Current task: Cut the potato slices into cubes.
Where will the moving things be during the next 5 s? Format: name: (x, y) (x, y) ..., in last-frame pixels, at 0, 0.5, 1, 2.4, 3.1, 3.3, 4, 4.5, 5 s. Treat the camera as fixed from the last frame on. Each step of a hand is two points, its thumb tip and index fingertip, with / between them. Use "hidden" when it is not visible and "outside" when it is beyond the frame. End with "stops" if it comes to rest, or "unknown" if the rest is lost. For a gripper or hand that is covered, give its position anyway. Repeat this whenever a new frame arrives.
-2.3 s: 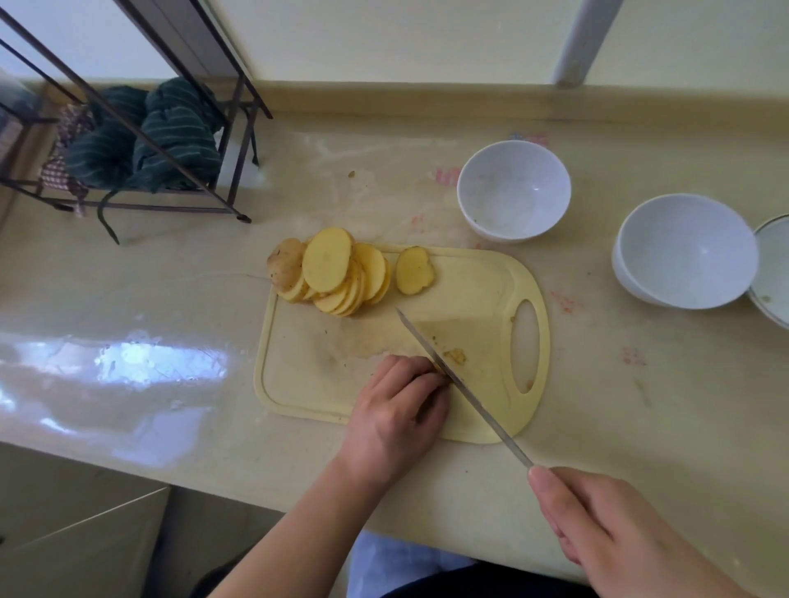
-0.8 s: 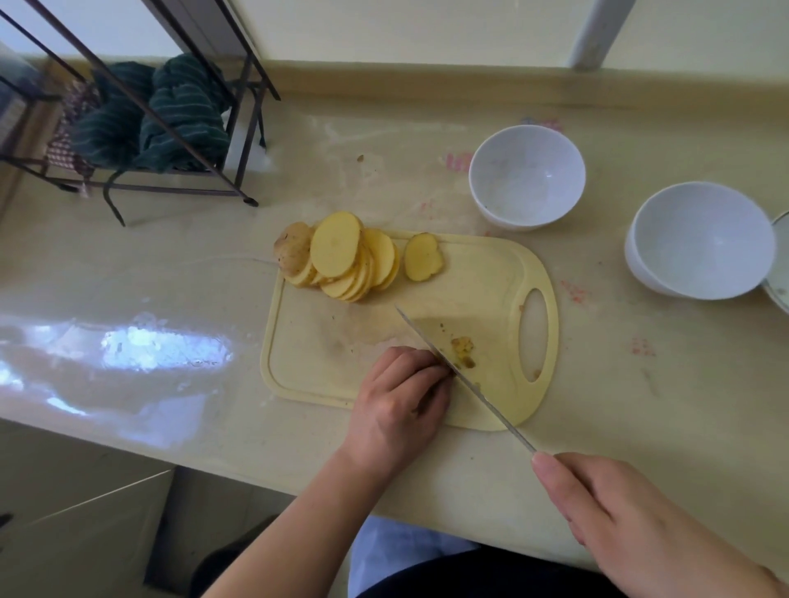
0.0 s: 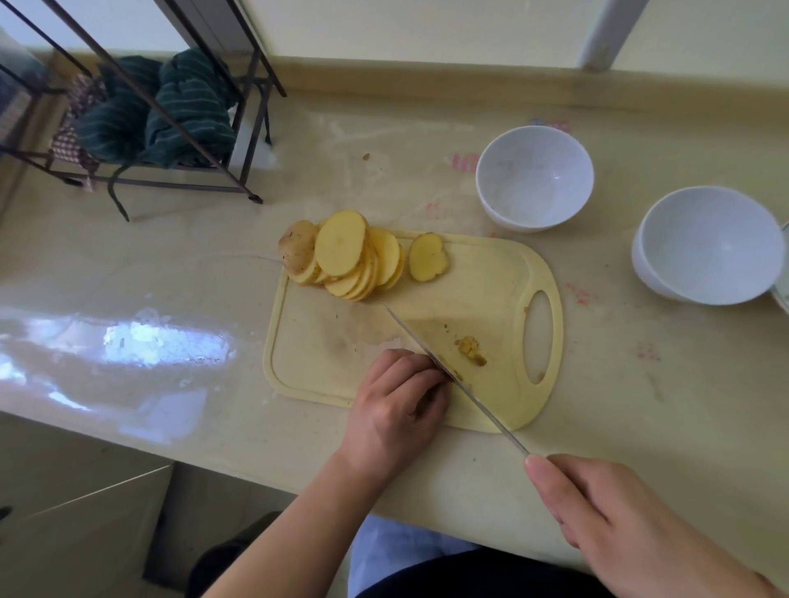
cleaver with wooden handle: (476, 402) (473, 389) (474, 420) (480, 403) (553, 344) (599, 351) (575, 378) (527, 387) (502, 398)
small heap of diced yellow pieces: (462, 363) (464, 359) (463, 362) (468, 357) (509, 295) (499, 297) stops
yellow potato slice with knobbly edge: (428, 256) (428, 256) (428, 256) (428, 256) (428, 256) (430, 247) (436, 352) (439, 363) (441, 362)
left hand: (438, 375)/(438, 369) (437, 375)/(439, 369) (314, 402)/(321, 385) (344, 310)/(372, 316) (394, 264)/(392, 266) (445, 257)/(447, 196) (462, 371)/(428, 322) (453, 389)/(426, 356) (451, 380)/(437, 361)
right hand: (535, 458)/(564, 496) (538, 452)/(565, 475) (539, 499)/(562, 497) (548, 444)/(603, 479) (627, 376)/(675, 432) (697, 434)/(715, 476) (640, 423)/(645, 501) (572, 459)/(605, 500) (561, 474)/(599, 507)

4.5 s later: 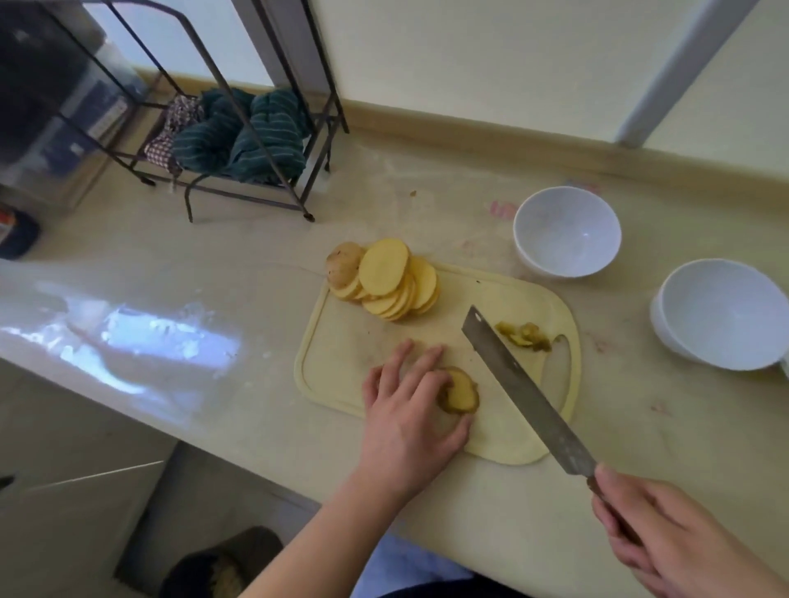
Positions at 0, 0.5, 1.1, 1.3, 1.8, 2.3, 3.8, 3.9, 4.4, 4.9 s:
cleaver with wooden handle: (547, 419) (523, 427) (519, 436) (511, 427) (506, 412) (500, 421) (500, 440) (492, 428) (494, 417) (497, 441)
left hand: (472, 416)/(449, 381) (470, 407)/(458, 387) (465, 403)/(464, 385) (465, 402)/(464, 384) (466, 403)/(461, 387) (459, 403)/(458, 390) (456, 400)/(457, 394) (458, 401)/(458, 393) (453, 406)/(451, 403) (451, 405)/(452, 400)
right hand: (588, 487)/(612, 538) (577, 500)/(606, 546) (571, 495)/(599, 543) (579, 485)/(594, 534) (560, 470)/(582, 509) (565, 493)/(584, 524) (575, 495)/(588, 541) (553, 477)/(581, 533) (541, 467)/(577, 526) (553, 495)/(590, 551)

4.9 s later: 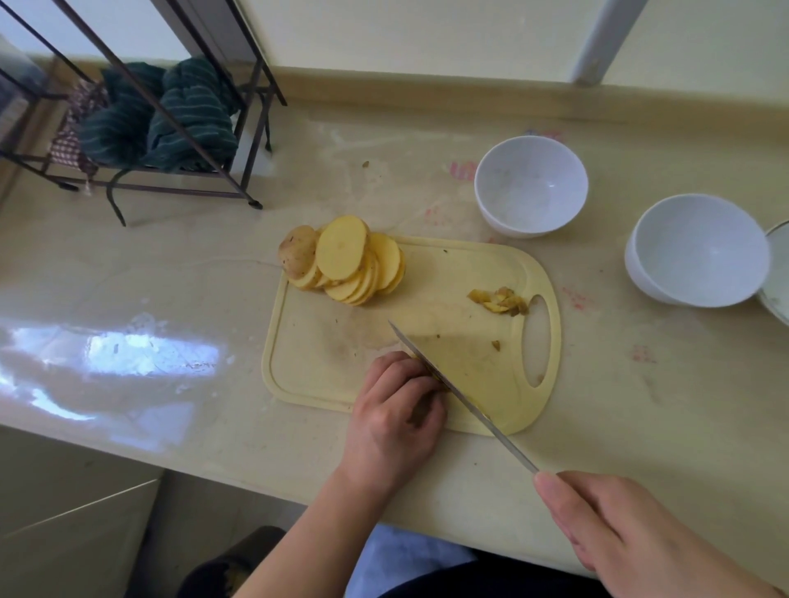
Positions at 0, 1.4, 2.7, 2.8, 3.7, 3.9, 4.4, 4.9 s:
cleaver with wooden handle: (481, 417) (458, 404) (481, 445) (483, 445) (622, 477) (617, 457) (621, 442) (606, 435)
yellow potato slice with knobbly edge: (438, 379) (436, 385) (450, 397) (452, 394) (438, 368) (442, 365) (447, 359) (434, 365)
left hand: (432, 384)/(432, 379) (427, 392)/(428, 396) (474, 403)/(459, 350) (470, 394)/(458, 354) (442, 371)/(440, 357) (441, 357)/(443, 339) (451, 357)/(449, 335) (433, 381)/(433, 341)
right hand: (543, 467)/(587, 515) (515, 456)/(545, 490) (502, 481)/(551, 493) (507, 482)/(555, 494) (668, 516)/(691, 528) (693, 519)/(713, 520) (690, 486)/(705, 515) (670, 478)/(688, 515)

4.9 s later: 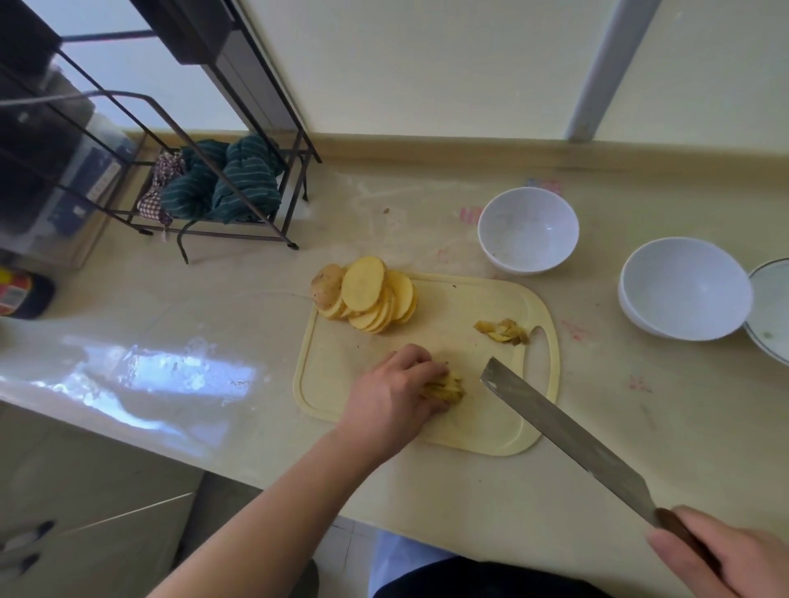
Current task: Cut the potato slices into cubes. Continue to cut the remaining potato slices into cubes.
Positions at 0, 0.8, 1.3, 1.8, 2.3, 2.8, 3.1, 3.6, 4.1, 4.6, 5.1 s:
cleaver with wooden handle: (595, 456) (577, 444) (583, 454) (582, 454) (581, 452) (576, 448) (574, 447) (578, 442) (573, 436) (512, 397) (491, 404)
left hand: (442, 403)/(442, 366) (437, 397)/(431, 391) (430, 355)/(440, 337) (427, 360)/(442, 359) (427, 406)/(418, 399) (432, 408)/(423, 398) (431, 405)/(425, 400) (431, 363)/(427, 361) (445, 398)/(439, 359) (457, 391)/(445, 369) (455, 389)/(442, 365)
right hand: (646, 495)/(676, 537) (635, 490)/(661, 532) (641, 507)/(674, 548) (643, 511)/(672, 539) (640, 507)/(668, 544) (635, 501)/(661, 530) (633, 497)/(659, 532) (634, 494)/(661, 535) (632, 500)/(651, 524) (551, 448)/(579, 504) (530, 453)/(558, 504)

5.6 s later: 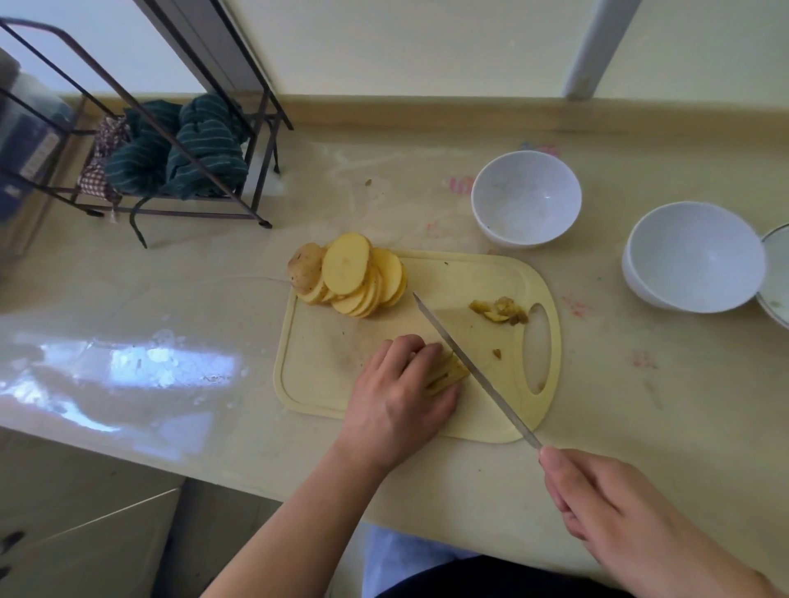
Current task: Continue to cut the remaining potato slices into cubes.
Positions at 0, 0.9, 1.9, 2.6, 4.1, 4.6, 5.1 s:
cleaver with wooden handle: (493, 393) (507, 419) (485, 402) (487, 397) (499, 387) (479, 415) (473, 416)
left hand: (451, 376)/(433, 347) (448, 372)/(445, 362) (443, 376)/(439, 370) (441, 377)/(438, 369) (439, 379)/(435, 375) (433, 385)/(429, 381) (433, 385)/(430, 379)
right hand: (546, 456)/(569, 493) (583, 494)/(590, 521) (544, 468)/(572, 505) (539, 452)/(578, 497) (541, 444)/(578, 494) (545, 485)/(573, 521) (530, 477)/(563, 510)

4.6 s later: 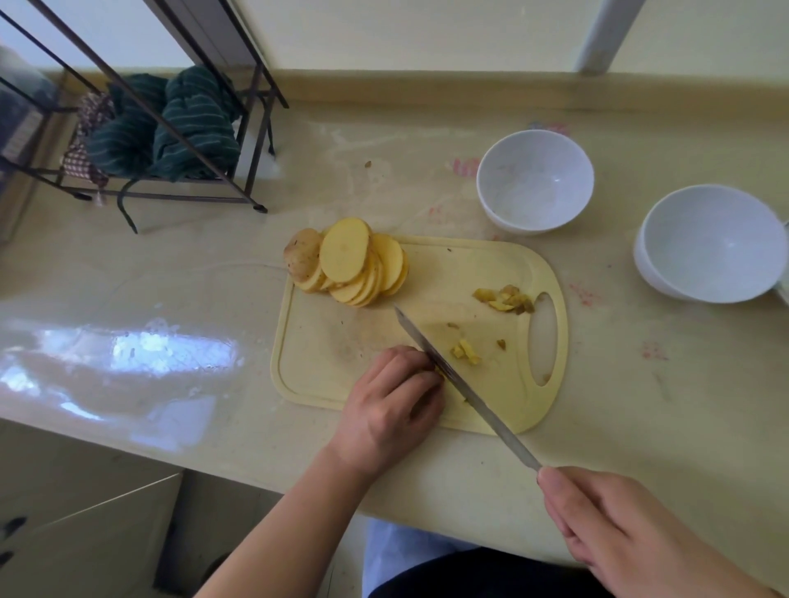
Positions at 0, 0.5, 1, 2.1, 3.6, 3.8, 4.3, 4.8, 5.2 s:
cleaver with wooden handle: (483, 409) (477, 410) (495, 390) (454, 390) (450, 399) (471, 391) (510, 350) (516, 333) (521, 367)
yellow potato slice with knobbly edge: (452, 361) (454, 361) hidden (463, 358) (463, 357) (464, 356) (467, 340) (470, 320) (472, 318)
left hand: (435, 376)/(431, 372) (435, 376)/(432, 370) (435, 376)/(431, 372) (426, 377)/(426, 374) (418, 384)/(419, 377) (420, 383)/(418, 380) (437, 366)/(441, 359) (454, 329)/(465, 330) (475, 383)/(465, 376)
right hand: (555, 485)/(579, 518) (539, 476)/(569, 506) (546, 452)/(580, 498) (500, 429)/(542, 479) (499, 446)/(547, 485) (528, 448)/(565, 487) (563, 399)/(590, 454) (562, 373)/(586, 436) (596, 440)/(597, 428)

